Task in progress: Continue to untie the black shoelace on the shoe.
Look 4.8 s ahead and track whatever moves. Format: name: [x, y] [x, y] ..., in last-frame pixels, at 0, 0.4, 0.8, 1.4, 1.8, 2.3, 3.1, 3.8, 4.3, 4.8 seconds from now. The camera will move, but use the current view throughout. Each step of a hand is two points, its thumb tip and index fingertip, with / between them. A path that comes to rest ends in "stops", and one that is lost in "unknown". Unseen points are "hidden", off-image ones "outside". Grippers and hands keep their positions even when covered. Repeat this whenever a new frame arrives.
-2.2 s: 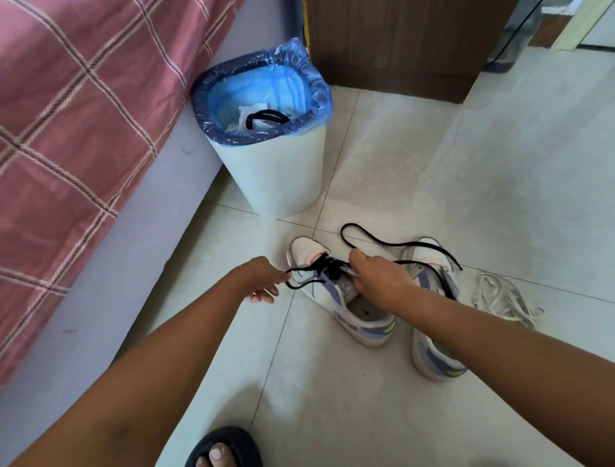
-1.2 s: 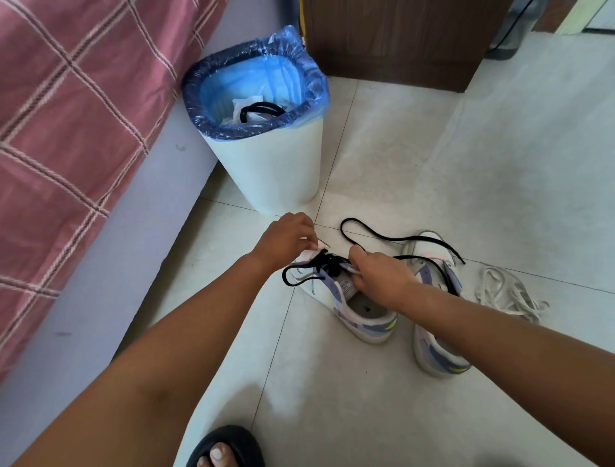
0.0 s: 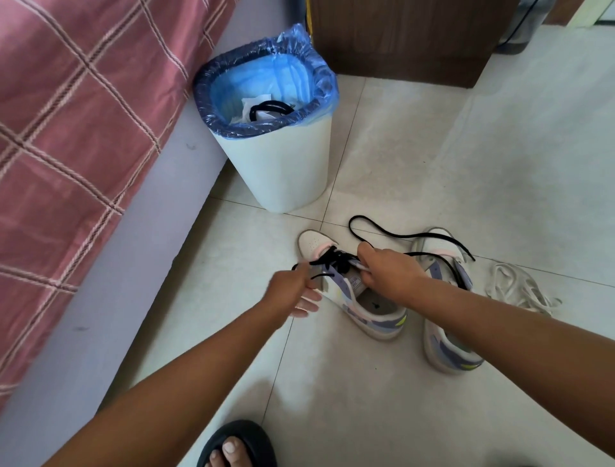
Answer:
white and purple sneaker: [352, 286] [359, 285] [365, 282] [364, 282] [366, 280] [348, 283] [334, 277] stops
black shoelace: [336, 259] [342, 256] [349, 250] [347, 250] [350, 248] [348, 253] [345, 264] [344, 260] [347, 261] [342, 258]
left hand: [312, 262]/[320, 288] [291, 259]/[290, 266] [314, 262]/[306, 259] [230, 272]/[235, 268] [241, 275]/[240, 273] [338, 283]/[330, 270] [334, 286]/[321, 278] [330, 290]/[327, 279] [334, 285]/[327, 277] [332, 281]/[328, 279]
right hand: [364, 269]/[366, 261] [371, 268]/[374, 260] [374, 269]/[378, 262] [376, 271]/[381, 261] [374, 269]/[383, 264] [371, 278]/[370, 271] [347, 274]/[350, 285] [347, 274]/[342, 283] [349, 279]/[347, 283] [344, 273]/[346, 277]

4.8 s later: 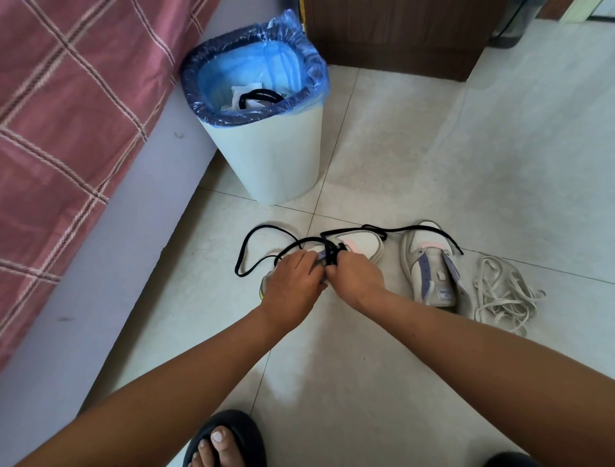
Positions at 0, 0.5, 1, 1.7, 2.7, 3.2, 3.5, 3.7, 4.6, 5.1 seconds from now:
left hand: [322, 273]/[318, 271] [318, 282]/[313, 272] [318, 274]/[309, 273] [320, 270]/[309, 271] [321, 270]/[312, 271] [322, 266]/[311, 269] [319, 265]/[310, 264] stops
right hand: [334, 265]/[336, 269] [334, 255]/[336, 267] [336, 260]/[341, 259] [332, 258]/[337, 259] [352, 244]/[355, 228] [368, 295]/[353, 279] [356, 279]/[345, 274] [384, 298]/[374, 297] [335, 273]/[344, 276] [380, 353]/[381, 353]

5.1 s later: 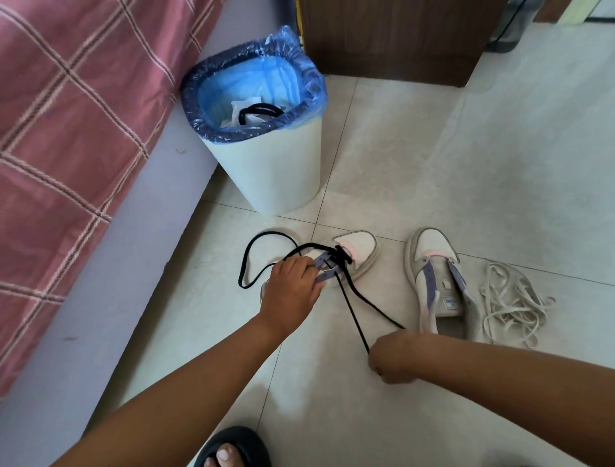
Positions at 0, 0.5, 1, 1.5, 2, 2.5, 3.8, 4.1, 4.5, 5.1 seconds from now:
white and purple sneaker: [321, 269] [316, 267] [332, 291] [342, 288] [345, 288] [344, 288] [343, 290] [342, 290] [349, 295] [346, 298]
left hand: [319, 277]/[310, 274] [315, 278]/[308, 276] [329, 287]/[325, 273] [319, 283]/[318, 265] [335, 281]/[333, 260] [326, 248]/[322, 263] [311, 265]/[319, 255] [329, 256]/[323, 266] [304, 267]/[308, 259] [321, 263]/[318, 271]

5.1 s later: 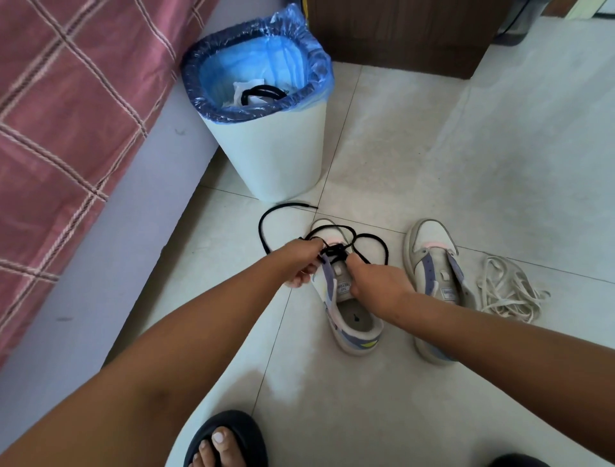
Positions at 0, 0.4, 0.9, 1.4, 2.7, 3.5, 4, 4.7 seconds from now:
white and purple sneaker: [344, 287] [335, 293] [339, 294] [342, 292] [332, 283] [345, 290] [345, 289] [340, 286]
black shoelace: [334, 250] [320, 258] [305, 254] [309, 248] [314, 240] [291, 245] [295, 244] [296, 245]
left hand: [321, 251]/[317, 259] [289, 246]/[284, 258] [246, 242]/[235, 260] [289, 262]/[291, 272] [302, 237]/[301, 242] [247, 199]/[250, 212] [338, 294]/[320, 294] [337, 289]/[319, 285]
right hand: [360, 277]/[353, 266] [355, 281]/[348, 270] [355, 279]/[349, 266] [357, 278]/[356, 268] [345, 274]/[352, 268] [354, 283]/[364, 281] [353, 255]/[356, 251] [353, 258]/[351, 249]

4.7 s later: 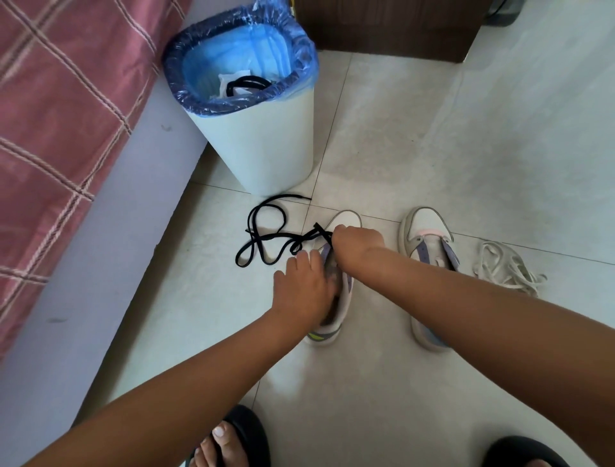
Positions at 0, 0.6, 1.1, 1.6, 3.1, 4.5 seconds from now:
white and purple sneaker: [334, 277] [337, 269] [339, 267] [339, 260] [335, 267] [344, 262]
black shoelace: [290, 238] [289, 238] [295, 240] [298, 234] [300, 240] [309, 244]
left hand: [332, 280]/[314, 278] [353, 293]/[334, 246] [338, 293]/[328, 265] [352, 284]/[336, 258] [342, 289]/[326, 267] [357, 277]/[337, 251]
right hand: [347, 249]/[345, 240] [350, 244]/[349, 251] [351, 253]/[353, 248] [357, 251]/[352, 243] [355, 237]/[366, 248] [357, 244]/[364, 266]

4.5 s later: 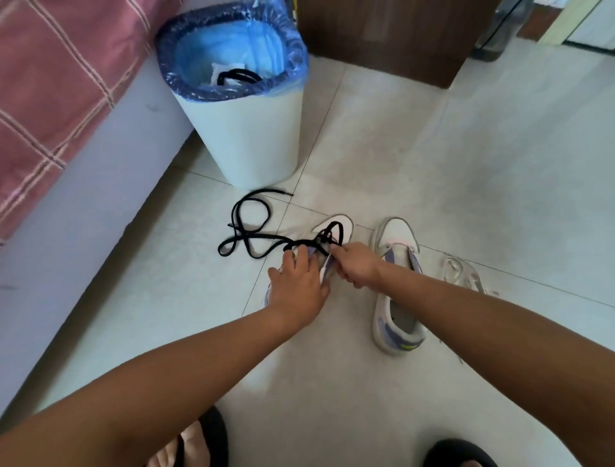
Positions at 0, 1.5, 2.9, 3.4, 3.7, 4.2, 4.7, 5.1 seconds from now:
white and purple sneaker: [315, 261] [306, 258] [305, 259] [308, 275] stops
black shoelace: [283, 240] [316, 242] [342, 236] [321, 244] [321, 234] [321, 235] [336, 216] [354, 221]
left hand: [326, 276]/[310, 250] [316, 274]/[297, 255] [312, 289]/[292, 277] [320, 268]/[312, 265] [324, 238]/[327, 245] [318, 198]/[316, 203] [311, 237]/[312, 230] [313, 240]/[317, 230]
right hand: [330, 245]/[333, 267] [369, 237]/[388, 231] [459, 177]/[461, 180] [316, 252]/[332, 247] [321, 242]/[330, 233] [318, 247]/[320, 238] [326, 219]/[331, 223] [341, 231]/[350, 231]

